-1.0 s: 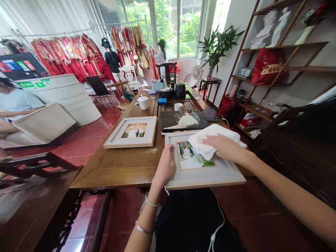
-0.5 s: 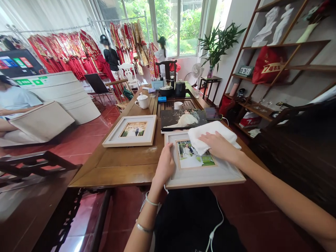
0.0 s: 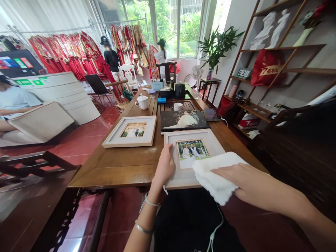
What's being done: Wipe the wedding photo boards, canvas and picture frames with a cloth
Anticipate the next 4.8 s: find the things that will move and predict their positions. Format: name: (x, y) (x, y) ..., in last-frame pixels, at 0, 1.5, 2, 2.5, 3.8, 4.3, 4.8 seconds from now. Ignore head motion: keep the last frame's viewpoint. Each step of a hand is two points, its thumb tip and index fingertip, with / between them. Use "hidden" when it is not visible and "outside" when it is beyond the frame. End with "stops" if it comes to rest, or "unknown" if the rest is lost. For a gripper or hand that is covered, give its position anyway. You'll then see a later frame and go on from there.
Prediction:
white cloth: (219, 175) (211, 161) (207, 133) (209, 175) hidden (196, 141) (198, 165)
right hand: (236, 185)/(213, 183) (219, 169)/(200, 163) (209, 140)/(196, 135) (223, 182)/(198, 178) unknown

